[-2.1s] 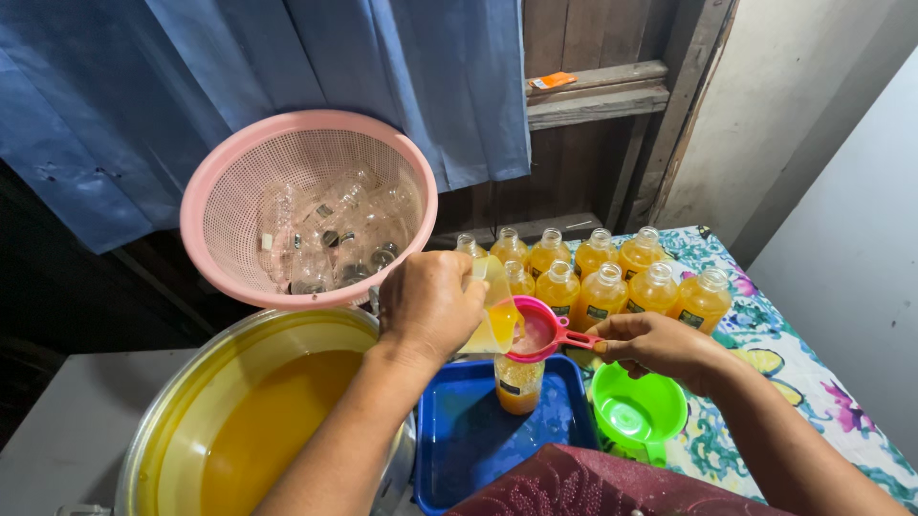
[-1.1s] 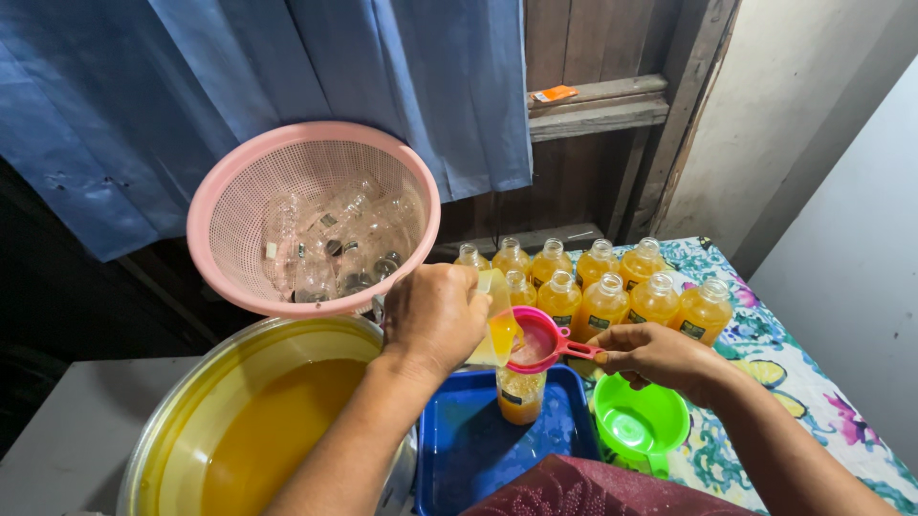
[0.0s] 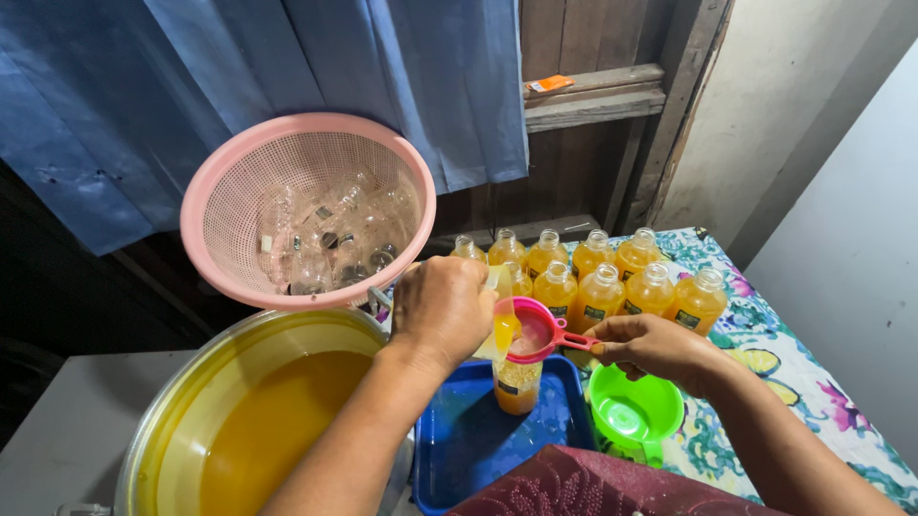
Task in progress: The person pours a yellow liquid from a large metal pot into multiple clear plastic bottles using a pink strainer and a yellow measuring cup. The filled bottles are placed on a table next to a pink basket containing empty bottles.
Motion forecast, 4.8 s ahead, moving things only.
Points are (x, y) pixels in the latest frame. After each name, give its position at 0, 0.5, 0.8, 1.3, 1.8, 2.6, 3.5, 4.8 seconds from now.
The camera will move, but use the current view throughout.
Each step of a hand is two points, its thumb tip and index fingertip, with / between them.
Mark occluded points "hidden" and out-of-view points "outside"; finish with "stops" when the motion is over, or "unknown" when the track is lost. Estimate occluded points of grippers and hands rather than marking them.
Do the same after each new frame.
yellow measuring cup: (488, 310) (487, 308) (485, 305) (474, 298) (475, 275) (474, 288) (259, 396) (320, 412)
left hand: (490, 291)/(479, 293) (497, 293)/(484, 297) (500, 294)/(485, 297) (509, 294)/(495, 293) (519, 296)/(510, 302) (469, 278)/(450, 288) (246, 382)/(231, 398) (292, 387)/(287, 404)
right hand: (595, 352)/(586, 350) (596, 351)/(586, 349) (597, 350)/(586, 348) (596, 350)/(586, 348) (595, 352)/(585, 349) (597, 316)/(593, 309) (374, 453)/(369, 440) (418, 385)/(398, 366)

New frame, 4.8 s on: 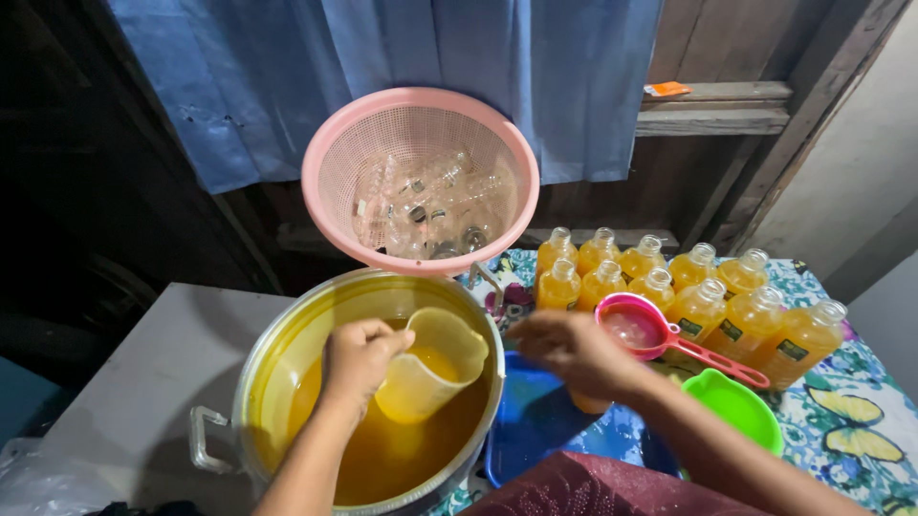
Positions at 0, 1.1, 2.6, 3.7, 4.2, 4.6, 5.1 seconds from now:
yellow measuring cup: (430, 365) (579, 306) (600, 300) (602, 297) (603, 296) (602, 297) (594, 302)
left hand: (408, 337)/(401, 353) (576, 267)/(557, 273) (610, 264)/(592, 265) (612, 264)/(596, 265) (615, 262)/(599, 263) (612, 266)/(593, 264) (590, 260)/(571, 269)
right hand: (532, 356)/(512, 335) (716, 375)/(697, 357) (718, 380)/(695, 357) (716, 377)/(695, 355) (716, 379)/(694, 356) (718, 381)/(694, 359) (710, 357)/(698, 341)

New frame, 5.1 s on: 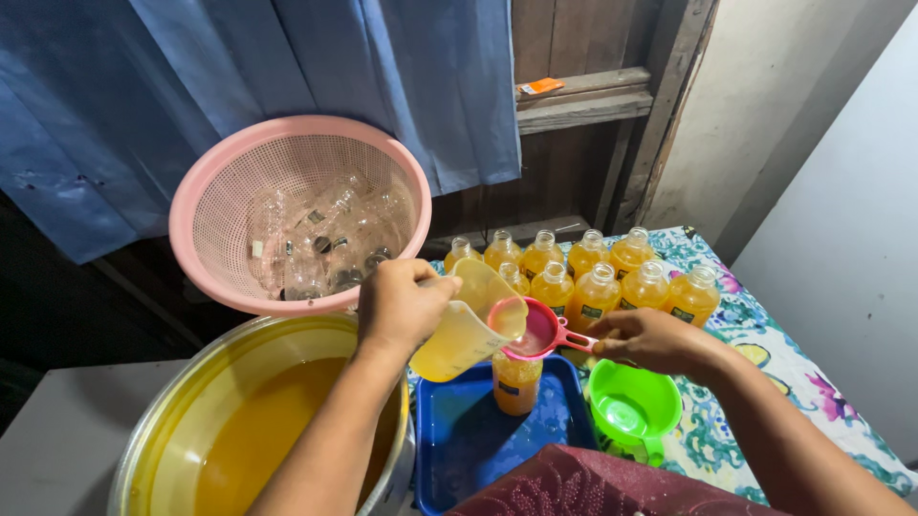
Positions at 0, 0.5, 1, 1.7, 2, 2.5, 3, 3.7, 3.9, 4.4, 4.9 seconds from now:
yellow measuring cup: (468, 321) (440, 317) (430, 314) (431, 326) (445, 326) (491, 280) (568, 241) (567, 241) (568, 238) (552, 248) (540, 245)
small pink-red handled strainer: (531, 330) (525, 333) (545, 391) (474, 459) stops
pink funnel: (526, 320) (517, 336) (545, 406) (516, 427) stops
clear plastic bottle: (516, 384) (516, 384) (516, 384) (516, 384) (508, 380) (557, 319) (703, 198) (682, 257) (681, 257) (670, 249) (671, 247)
left hand: (456, 281)/(442, 292) (410, 282)/(406, 298) (393, 285)/(393, 301) (394, 297)/(393, 316) (412, 296)/(410, 317) (455, 252)/(455, 271) (538, 213)/(535, 234) (537, 220)/(534, 236) (537, 217)/(534, 234) (522, 229)/(520, 245) (510, 226)/(509, 245)
right hand: (597, 349)/(589, 333) (543, 321)/(538, 306) (566, 363)/(548, 358) (533, 373)/(550, 355) (509, 373)/(501, 341) (565, 274)/(576, 260) (716, 156)/(741, 143) (670, 249)/(689, 239) (669, 252)/(686, 239) (671, 248)/(669, 227) (647, 261)/(627, 228)

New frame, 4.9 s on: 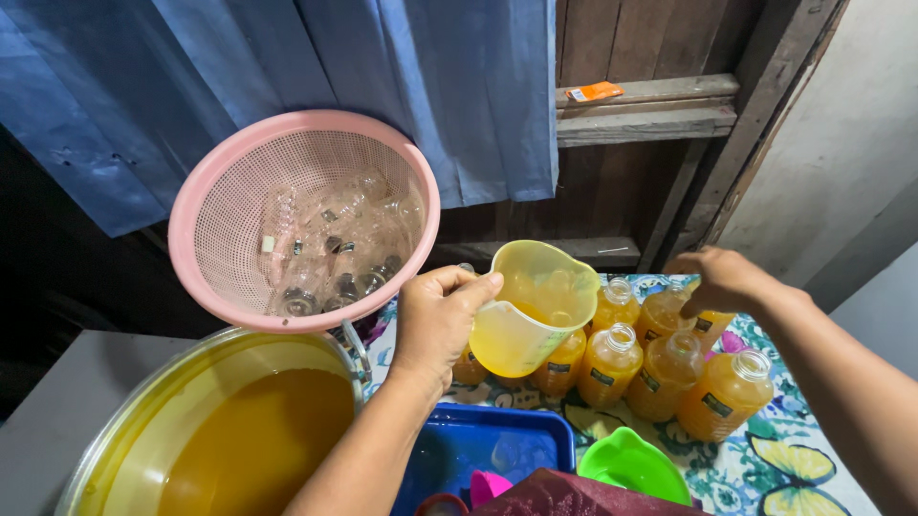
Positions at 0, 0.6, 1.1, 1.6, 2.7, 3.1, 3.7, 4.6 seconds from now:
yellow measuring cup: (531, 307) (524, 306) (526, 307) (527, 309) (513, 317) (476, 329) (284, 352) (113, 362)
labelled bottle of yellow juice: (664, 376) (664, 376) (661, 376) (658, 361) stops
labelled bottle of yellow juice: (724, 396) (724, 396) (724, 396) (724, 396) (714, 367) (707, 369) stops
left hand: (497, 279)/(494, 300) (491, 280)/(489, 296) (495, 279)/(492, 299) (494, 282)/(492, 299) (477, 288)/(474, 308) (435, 302)/(433, 321) (237, 332)/(236, 352) (62, 351)/(64, 371)
right hand: (687, 318)/(669, 272) (659, 294)/(665, 268) (662, 354)/(669, 325) (668, 342)/(655, 314) (731, 346)/(729, 314) (676, 304)/(683, 270) (406, 295)/(406, 271) (310, 305)/(318, 271)

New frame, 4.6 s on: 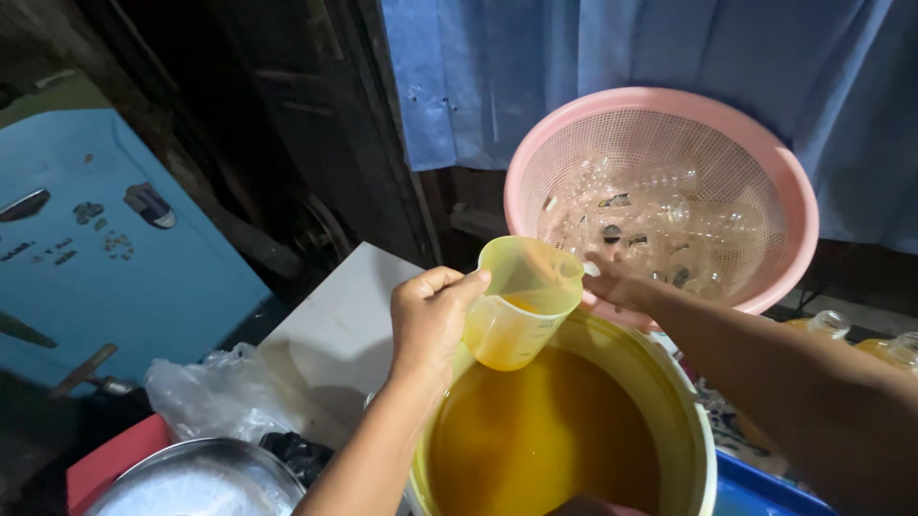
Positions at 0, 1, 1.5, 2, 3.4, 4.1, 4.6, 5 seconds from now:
yellow measuring cup: (522, 301) (531, 298) (557, 314) (673, 367) (772, 434) (772, 427) (776, 422) (769, 400)
pink funnel: outside outside outside outside outside (873, 479) stops
clear plastic bottle: hidden (631, 230) (721, 216) (858, 408) outside stops
left hand: (484, 276)/(481, 294) (492, 274)/(489, 292) (518, 284)/(514, 306) (630, 327)/(625, 344) (723, 382)/(712, 406) (726, 374)/(716, 397) (730, 369)/(716, 391) (723, 347)/(714, 368)
right hand: (583, 288)/(589, 256) (622, 241)/(664, 212) (785, 242)/(701, 225) (861, 431)/(835, 375) outside outside outside outside

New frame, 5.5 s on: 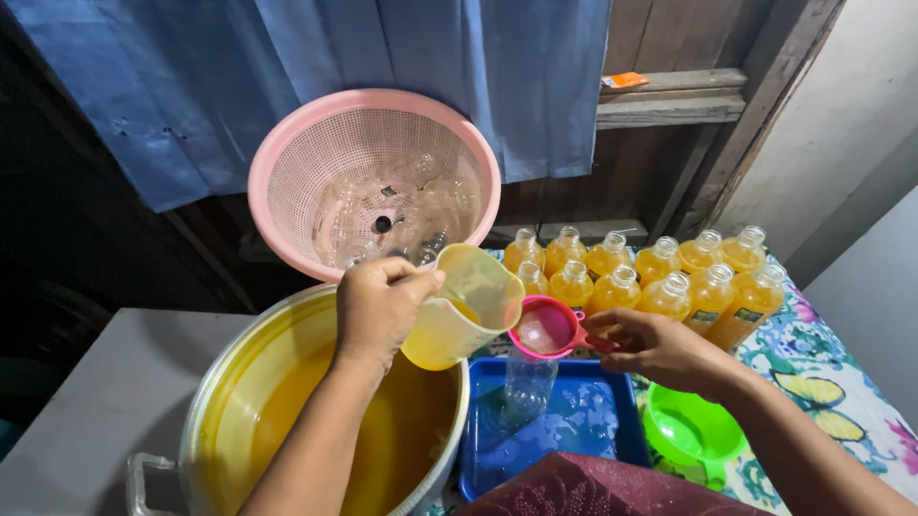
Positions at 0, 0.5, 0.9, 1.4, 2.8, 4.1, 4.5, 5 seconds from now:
yellow measuring cup: (462, 307) (477, 306) (488, 307) (497, 305) (503, 303) (469, 278) (512, 296) (484, 293)
left hand: (438, 276)/(430, 290) (472, 273)/(456, 276) (491, 272)/(483, 269) (502, 272)/(496, 272) (514, 277)/(510, 273) (528, 299)/(531, 294) (521, 274)/(511, 277) (479, 261)/(462, 261)
right hand: (602, 361)/(587, 326) (605, 363)/(588, 336) (602, 365)/(588, 337) (602, 362)/(589, 335) (600, 363)/(588, 335) (597, 361)/(583, 334) (597, 363)/(583, 336) (595, 286)/(585, 299)

